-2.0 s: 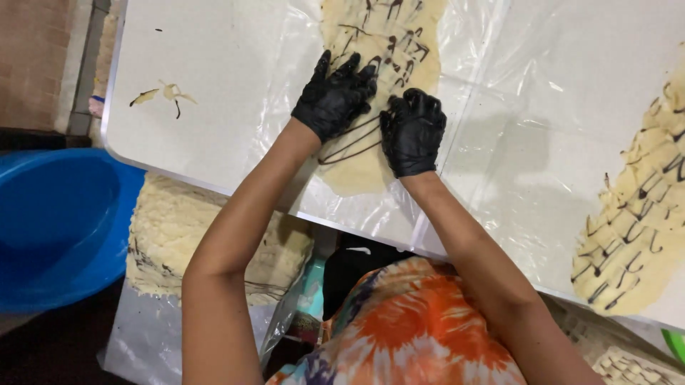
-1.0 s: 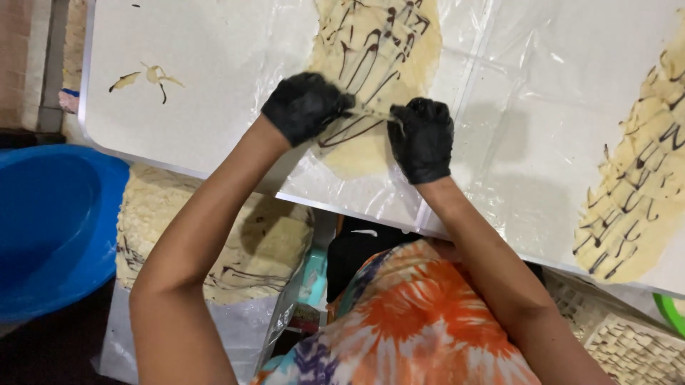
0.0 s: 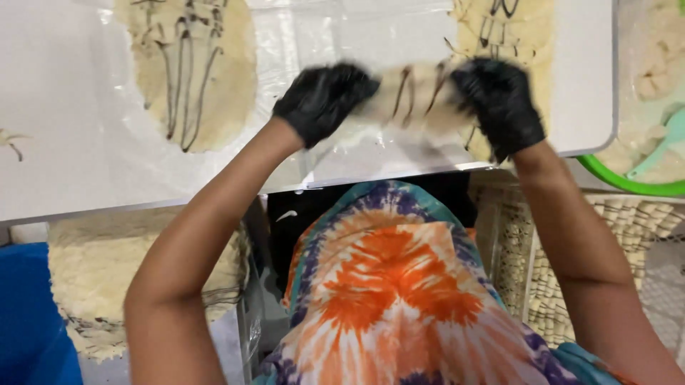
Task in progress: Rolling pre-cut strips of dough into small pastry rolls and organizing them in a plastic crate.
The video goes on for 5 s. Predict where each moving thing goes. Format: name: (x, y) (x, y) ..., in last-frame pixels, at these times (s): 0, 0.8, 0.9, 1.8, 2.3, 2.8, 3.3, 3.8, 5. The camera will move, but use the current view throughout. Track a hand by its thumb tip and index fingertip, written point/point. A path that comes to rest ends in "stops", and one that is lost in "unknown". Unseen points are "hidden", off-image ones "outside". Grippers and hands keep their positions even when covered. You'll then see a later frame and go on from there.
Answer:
chocolate-drizzled dough sheet: (415, 96) (420, 118) (420, 118) (420, 118) (420, 118) (420, 118) (420, 118) hidden hidden
chocolate-drizzled dough sheet: (197, 91) (197, 91) (197, 91) (204, 95) (202, 116) (316, 174) (416, 95) (381, 87) (381, 87)
chocolate-drizzled dough sheet: hidden hidden hidden hidden (190, 66) (190, 66) (190, 66) (190, 66) (172, 77)
left hand: (367, 90)/(370, 85) (169, 58)/(170, 25) (204, 60)/(186, 17) (205, 76)/(192, 59) (191, 150)/(194, 136) (273, 132)/(282, 122) (391, 112)/(403, 102) (204, 47)/outside (189, 60)/(178, 28)
right hand: (449, 85)/(452, 79) (290, 70)/(284, 44) (223, 55)/(221, 22) (191, 71)/(189, 55) (238, 135)/(225, 122) (363, 135)/(358, 124) (437, 114)/(430, 104) (283, 66)/(278, 39) (181, 52)/(189, 53)

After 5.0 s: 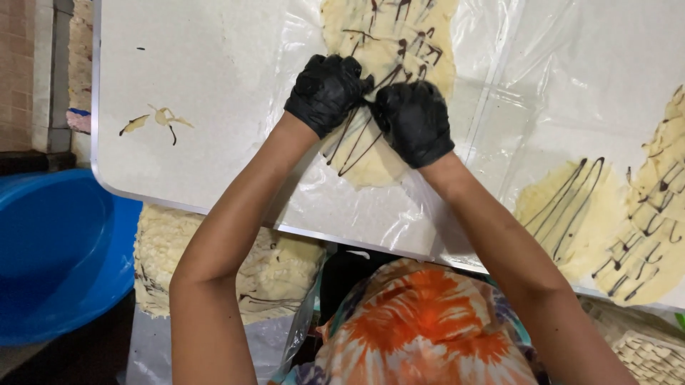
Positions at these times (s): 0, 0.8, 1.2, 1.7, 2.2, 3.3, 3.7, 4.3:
chocolate-drizzled dough sheet: (369, 130) (359, 144) (321, 141) (259, 59) (371, 149) (640, 261) (658, 230) (587, 182)
left hand: (364, 91)/(377, 66) (332, 120)/(336, 115) (290, 96)/(275, 59) (223, 39)/(191, 6) (329, 139)/(315, 99) (606, 249)/(607, 215) (667, 201)/(649, 186) (509, 198)/(528, 193)
right hand: (375, 95)/(379, 97) (371, 155)/(368, 142) (300, 90)/(306, 101) (236, 54)/(240, 53) (394, 124)/(397, 98) (672, 260)/(665, 247) outside (553, 230)/(552, 223)

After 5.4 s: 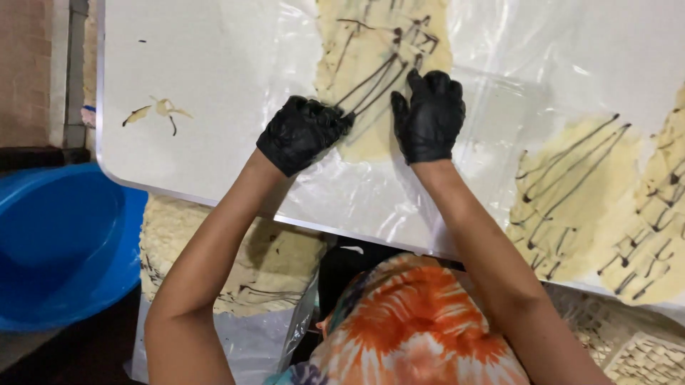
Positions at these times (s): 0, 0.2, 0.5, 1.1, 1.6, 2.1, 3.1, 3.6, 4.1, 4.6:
chocolate-drizzled dough sheet: (372, 91) (372, 91) (372, 91) (372, 91) (372, 91) (372, 91) (372, 91) (370, 90) (376, 109) (339, 143)
small dough scrap: hidden hidden hidden hidden (317, 67) (346, 13) (202, 92) (191, 99) (179, 106) (179, 106)
left hand: (338, 118)/(351, 117) (338, 111)/(343, 114) (327, 119)/(333, 117) (319, 73)/(319, 76) (298, 62)/(302, 62) outside (206, 73)/(196, 63) (224, 57)/(176, 27) (380, 71)/(385, 69) (298, 180)/(318, 159)
right hand: (398, 92)/(410, 74) (399, 94)/(408, 73) (417, 90)/(431, 76) (425, 86)/(428, 87) (407, 89)/(406, 91) (400, 88)/(401, 90) (398, 88)/(401, 89) (415, 88)/(404, 70) (393, 99)/(390, 80) (365, 184)/(360, 171)

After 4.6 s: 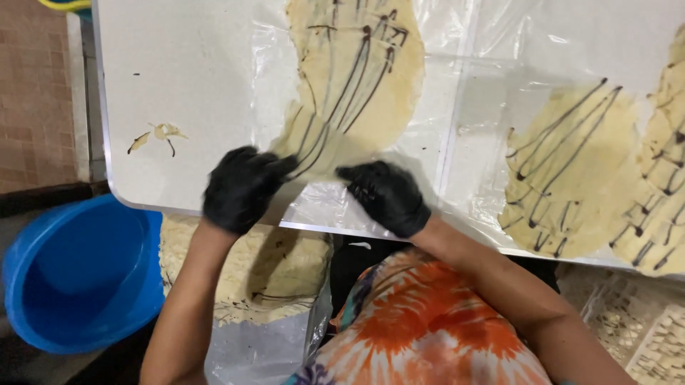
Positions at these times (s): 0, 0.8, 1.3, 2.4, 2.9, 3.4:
chocolate-drizzled dough sheet: (319, 144) (653, 78) (578, 112) stops
chocolate-drizzled dough sheet: (362, 80) (362, 80) (362, 80) (362, 80) (354, 89) (345, 155)
left hand: (284, 185)/(298, 162) (624, 70)/(647, 50) (488, 164)/(505, 132) (364, 63)/(358, 21) (338, 72)/(351, 63) (295, 161)/(310, 157)
right hand: (347, 181)/(342, 169) (671, 132)/(656, 120) (614, 155)/(599, 135) (370, 49)/(382, 24) (379, 77)/(372, 49) (374, 190)/(369, 175)

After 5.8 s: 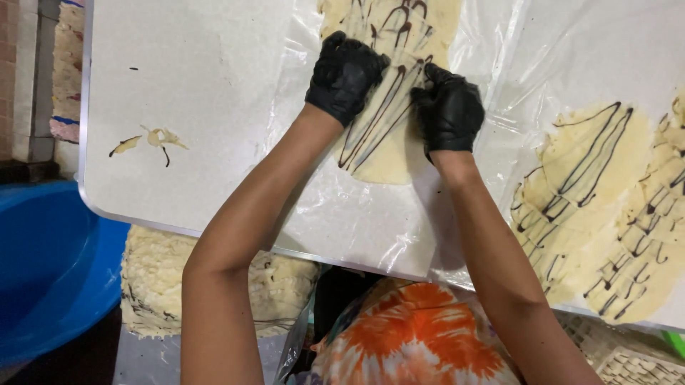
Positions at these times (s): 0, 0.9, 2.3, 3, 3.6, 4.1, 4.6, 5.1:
chocolate-drizzled dough sheet: (391, 123) (388, 128) (606, 188) (602, 132) stops
chocolate-drizzled dough sheet: hidden hidden (384, 108) (384, 108) (384, 108) (385, 118) (392, 135) (402, 241)
left hand: (368, 67)/(373, 73) (389, 80)/(396, 79) (582, 151)/(577, 143) (462, 136)/(479, 97) (385, 71)/(393, 20) (390, 69)/(408, 20) (370, 138)/(371, 125) (373, 267)/(381, 251)
right hand: (409, 94)/(415, 87) (406, 96)/(403, 101) (651, 189)/(657, 172) (549, 187)/(548, 175) (405, 73)/(414, 58) (411, 81)/(413, 84) (419, 131)/(411, 113) (441, 253)/(431, 240)

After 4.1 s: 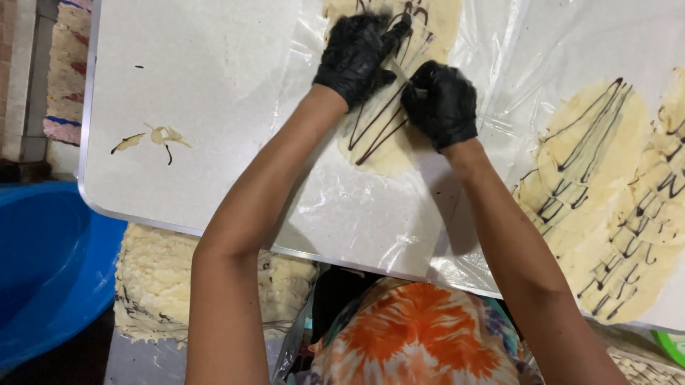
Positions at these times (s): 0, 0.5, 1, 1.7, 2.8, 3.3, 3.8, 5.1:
chocolate-drizzled dough sheet: (387, 120) (393, 136) (403, 236) outside (608, 110) stops
chocolate-drizzled dough sheet: hidden (391, 92) (391, 92) (391, 92) (391, 92) (391, 104) (397, 104) (390, 133)
left hand: (390, 74)/(409, 27) (372, 139)/(373, 127) (375, 265)/(383, 249) outside/(666, 76) (396, 63)/(392, 39) (388, 61)/(387, 31) (370, 50)/(369, 40) (366, 162)/(363, 155)
right hand: (412, 85)/(414, 88) (418, 134)/(411, 116) (441, 251)/(431, 239) outside (406, 57)/(410, 56) (400, 51)/(403, 26) (400, 50)/(400, 16) (418, 154)/(413, 139)

